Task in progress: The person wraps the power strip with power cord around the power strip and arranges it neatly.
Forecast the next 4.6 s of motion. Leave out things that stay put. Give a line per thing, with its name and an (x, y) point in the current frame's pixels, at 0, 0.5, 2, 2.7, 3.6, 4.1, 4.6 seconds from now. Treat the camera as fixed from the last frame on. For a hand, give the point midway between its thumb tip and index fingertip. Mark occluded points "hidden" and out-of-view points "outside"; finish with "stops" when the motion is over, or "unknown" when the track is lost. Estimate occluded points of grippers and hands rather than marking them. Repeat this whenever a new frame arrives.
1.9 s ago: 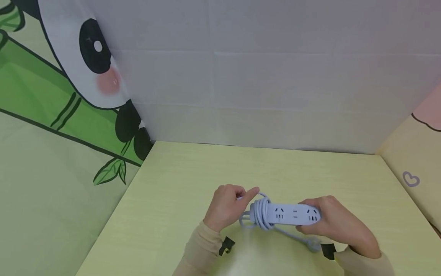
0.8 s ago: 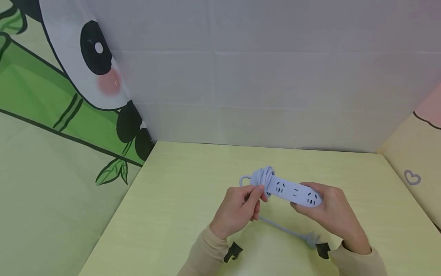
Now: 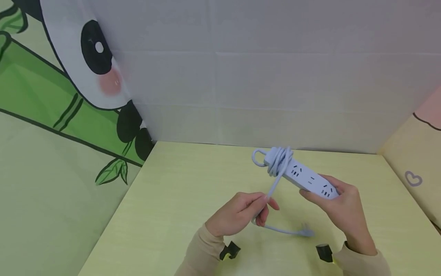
white power strip with cord: (300, 176) (302, 177) (295, 195) (297, 198) (294, 216) (292, 227) (292, 238)
left hand: (264, 207) (259, 212) (252, 212) (250, 212) (249, 207) (250, 212) (249, 216)
right hand: (301, 185) (303, 186) (297, 201) (300, 205) (299, 218) (299, 228) (298, 238)

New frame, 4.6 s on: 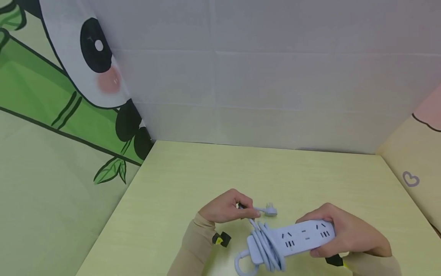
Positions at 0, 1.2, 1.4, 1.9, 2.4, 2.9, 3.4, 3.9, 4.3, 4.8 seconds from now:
white power strip with cord: (290, 240) (284, 230) (282, 225) (277, 219) (275, 212) (279, 201) (285, 191) (289, 185) (292, 179) (296, 175)
left hand: (248, 217) (252, 208) (251, 203) (245, 200) (242, 195) (247, 190) (249, 187) (251, 185) (252, 187) (260, 191)
right hand: (297, 240) (288, 235) (286, 231) (284, 225) (281, 217) (284, 209) (290, 198) (293, 192) (296, 188) (299, 185)

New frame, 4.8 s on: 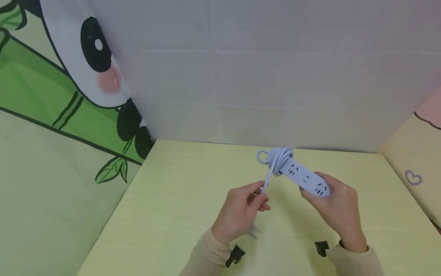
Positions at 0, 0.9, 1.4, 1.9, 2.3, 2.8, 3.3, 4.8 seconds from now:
white power strip with cord: (298, 172) (302, 175) (298, 179) (295, 183) (292, 188) (292, 197) (300, 211) (270, 235)
left hand: (262, 189) (273, 204) (271, 209) (268, 214) (265, 208) (266, 207) (267, 208) (251, 216)
right hand: (301, 183) (301, 185) (298, 188) (295, 192) (294, 196) (296, 204) (305, 216) (277, 238)

